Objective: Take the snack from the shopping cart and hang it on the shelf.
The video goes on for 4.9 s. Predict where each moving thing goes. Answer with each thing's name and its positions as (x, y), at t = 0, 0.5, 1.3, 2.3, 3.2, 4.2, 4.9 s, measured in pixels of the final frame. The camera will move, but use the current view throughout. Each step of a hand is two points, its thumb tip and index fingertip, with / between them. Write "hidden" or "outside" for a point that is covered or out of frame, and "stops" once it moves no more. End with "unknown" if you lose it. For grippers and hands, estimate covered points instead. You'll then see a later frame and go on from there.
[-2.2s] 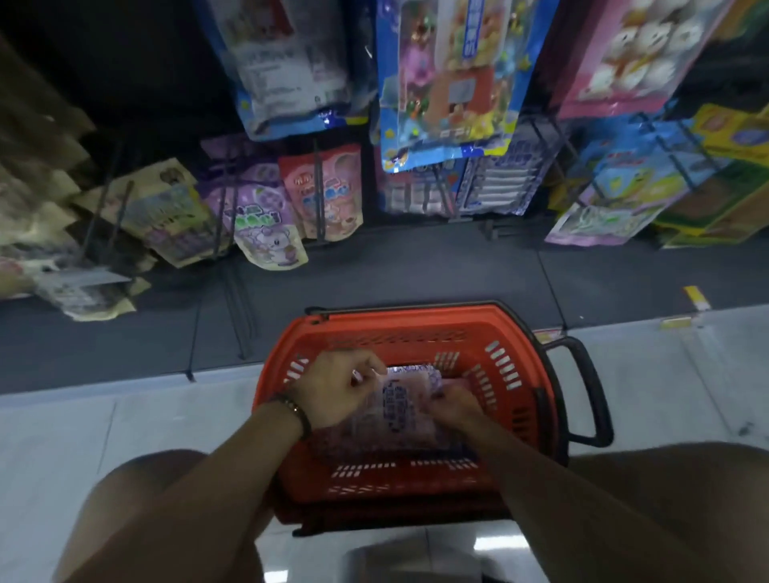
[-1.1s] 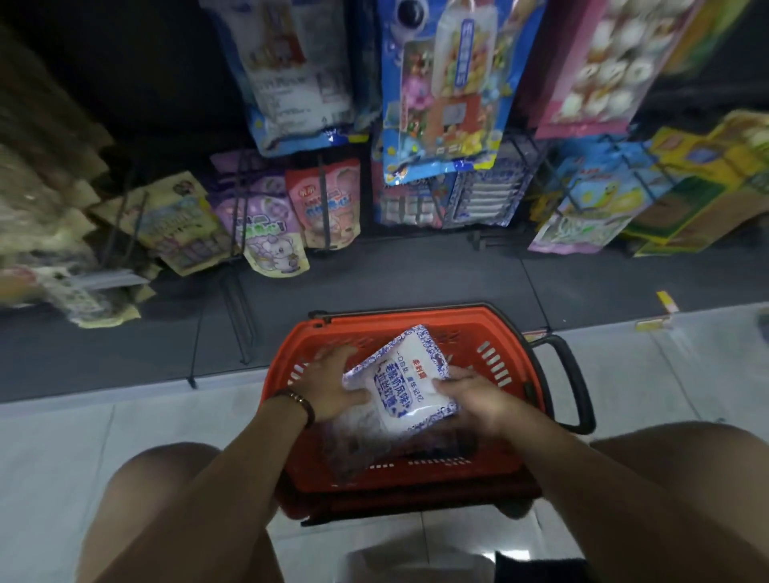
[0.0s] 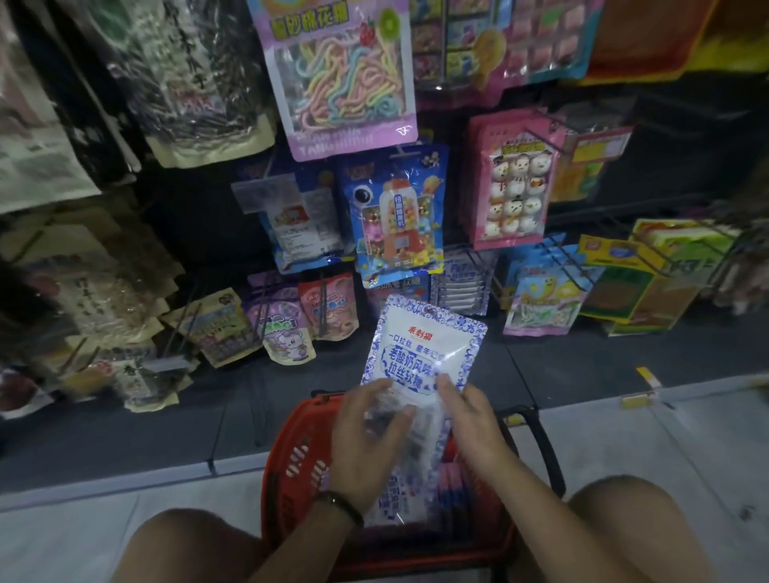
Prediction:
blue-and-white yogurt candy packet: (417, 385) (418, 394) (487, 326) (491, 336) (469, 302) stops
left hand: (409, 410)/(389, 380) (396, 379)/(402, 369) (478, 331)/(476, 321) (474, 306)/(473, 322) (452, 276)/(435, 286) (363, 452)/(374, 449) (355, 449)/(347, 458)
right hand: (438, 376)/(422, 375) (465, 346)/(481, 326) (537, 309)/(531, 312) (519, 311)/(549, 297) (479, 325)/(481, 319) (418, 488)/(426, 485) (411, 479)/(409, 471)

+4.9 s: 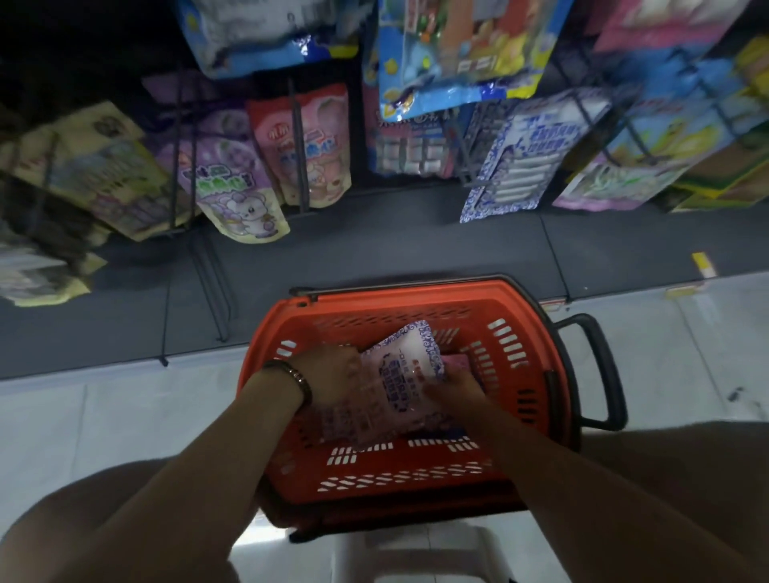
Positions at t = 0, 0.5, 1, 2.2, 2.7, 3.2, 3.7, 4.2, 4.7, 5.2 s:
blue-and-white yogurt candy packet: (382, 387) (403, 381) (426, 343) (440, 333) (601, 220) (603, 222) (594, 218) (598, 208) (566, 163) (568, 157)
left hand: (363, 375)/(350, 379) (380, 390)/(377, 348) (375, 333)/(377, 305) (402, 311)/(407, 292) (536, 240)/(560, 224) (579, 193)/(560, 207) (582, 170)/(526, 180) (584, 158)/(545, 170) (556, 115)/(492, 125) (521, 249)/(507, 245)
right hand: (426, 391)/(422, 380) (449, 361)/(434, 333) (471, 323)/(462, 300) (507, 271)/(514, 285) (653, 217)/(689, 205) (663, 172)/(669, 182) (674, 155)/(666, 164) (649, 182)/(683, 154) (591, 211)/(584, 208) (523, 266)/(518, 271)

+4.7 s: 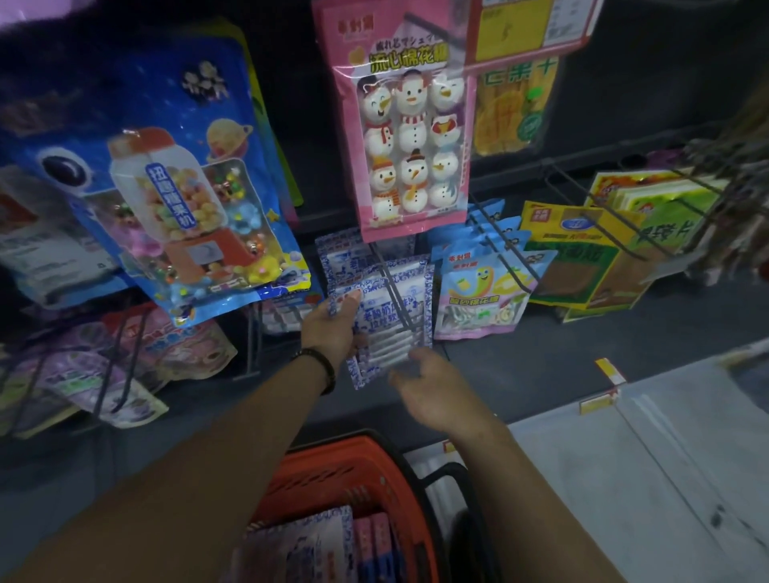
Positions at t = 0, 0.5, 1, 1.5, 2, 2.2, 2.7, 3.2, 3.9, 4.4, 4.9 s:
blue-and-white yogurt candy packet: (300, 549) (300, 549) (300, 549) (300, 549) (300, 549) (300, 549) (300, 549) (306, 578) (307, 517) (307, 479) (330, 447)
left hand: (358, 288)/(327, 296) (350, 411)/(342, 406) (359, 321)/(331, 302) (355, 284)/(339, 255) (371, 284)/(365, 273) (340, 346)/(326, 327) outside (204, 576)/outside outside/(198, 505) (162, 547)/(169, 510) outside/(241, 536)
right hand: (396, 369)/(403, 361) (348, 431)/(357, 431) (355, 405)/(381, 352) (354, 388)/(387, 339) (354, 390)/(377, 359) (355, 398)/(367, 376) (297, 556)/(319, 551) outside/(348, 567) (243, 571)/(224, 554) (252, 542)/(251, 506) (238, 555)/(265, 508)

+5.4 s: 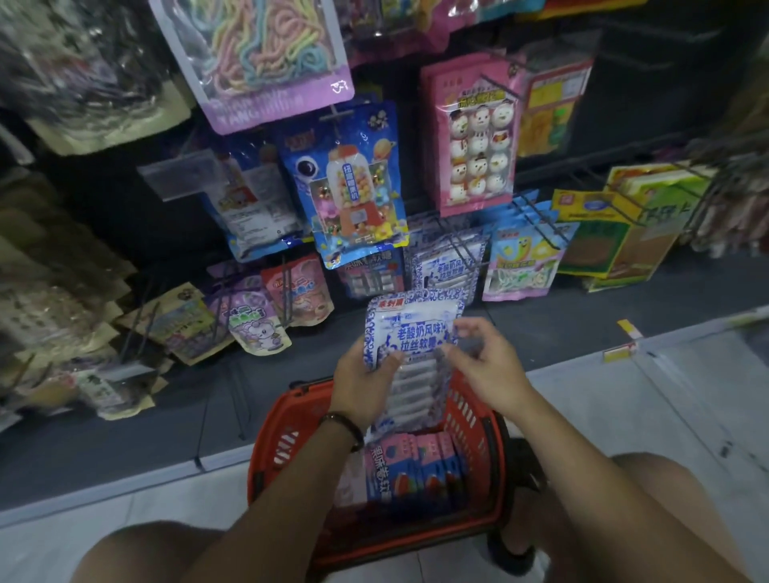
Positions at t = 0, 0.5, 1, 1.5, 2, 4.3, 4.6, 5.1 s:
blue-and-white yogurt candy packet: (411, 361) (435, 329) (461, 308) (464, 316) (461, 306) (454, 277) stops
pink-and-blue fruit roll candy packet: (375, 474) (375, 474) (375, 474) (375, 474) (375, 474) (359, 473) (361, 449) (370, 430)
left hand: (399, 352)/(400, 338) (410, 303)/(400, 309) (451, 295)/(448, 290) (451, 274)/(448, 281) (447, 269)/(442, 279) (348, 410)/(343, 411) (338, 442)/(334, 399) (329, 403)/(332, 396)
right hand: (443, 344)/(453, 323) (483, 305)/(493, 321) (490, 277)/(499, 280) (491, 251)/(512, 264) (487, 260)/(502, 261) (375, 464)/(381, 466) (365, 441)/(366, 442) (389, 379)/(394, 369)

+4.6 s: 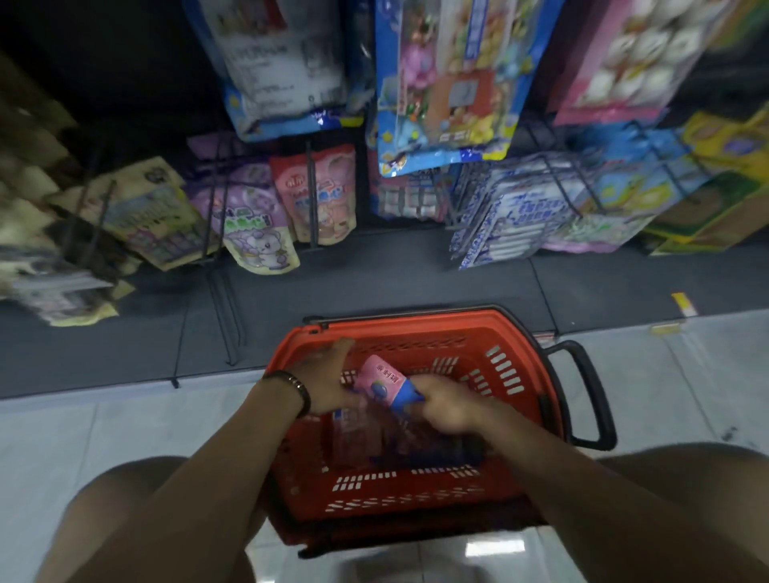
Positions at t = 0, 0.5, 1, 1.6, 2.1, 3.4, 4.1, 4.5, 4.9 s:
pink-and-blue fruit roll candy packet: (379, 403) (421, 409) (453, 350) (443, 348) (450, 285) (433, 228) (430, 219) stops
left hand: (366, 408)/(358, 348) (390, 388)/(396, 379) (552, 500)/(426, 346) (398, 327)/(428, 324) (422, 269)/(424, 279) (411, 202)/(415, 217) (393, 351)/(391, 353) (396, 388)/(384, 389) (387, 366)/(376, 362)
right hand: (398, 408)/(396, 407) (487, 370)/(492, 353) (518, 343)/(509, 338) (529, 300)/(587, 266) (537, 253)/(529, 259) (480, 224)/(486, 219) (447, 346)/(457, 357) (420, 427)/(429, 422) (407, 438)/(412, 436)

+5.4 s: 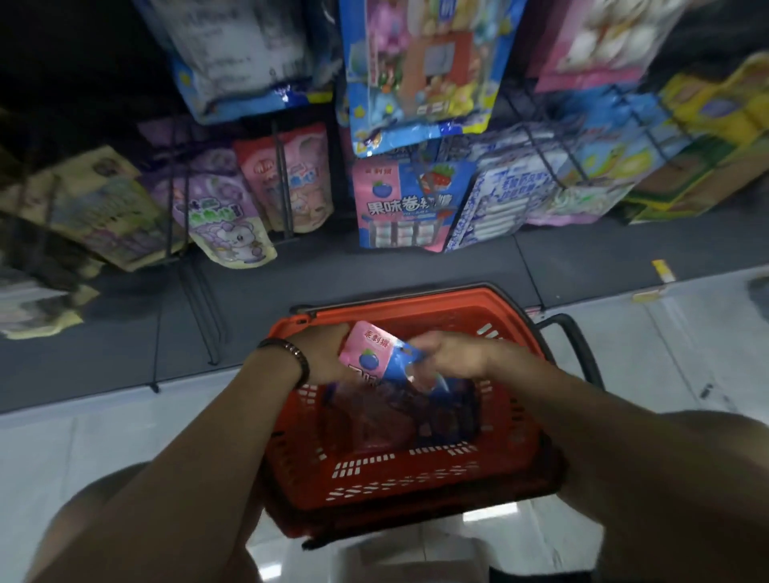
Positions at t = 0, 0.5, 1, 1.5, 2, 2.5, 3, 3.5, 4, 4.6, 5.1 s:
pink-and-blue fruit roll candy packet: (387, 379) (427, 359) (425, 325) (410, 327) (422, 281) (430, 251) (423, 234) (414, 209) stops
pink-and-blue fruit roll candy packet: hidden hidden (408, 411) (408, 411) (408, 411) (408, 411) (408, 411) (408, 411) (408, 411) (406, 406) (397, 398)
left hand: (368, 381)/(357, 349) (391, 338)/(398, 324) (474, 373)/(425, 307) (381, 309)/(384, 287) (384, 288)/(386, 274) (402, 234)/(405, 235) (387, 207)/(390, 210) (385, 189)/(394, 203) (402, 363)/(395, 367) (405, 367)/(377, 376) (401, 359)/(372, 366)
right hand: (416, 375)/(410, 375) (479, 329)/(467, 318) (447, 310)/(444, 297) (457, 278)/(487, 246) (482, 252)/(487, 272) (479, 220)/(494, 235) (468, 196)/(489, 217) (453, 221)/(459, 231) (430, 319)/(436, 331) (441, 415)/(455, 416) (426, 403)/(432, 394)

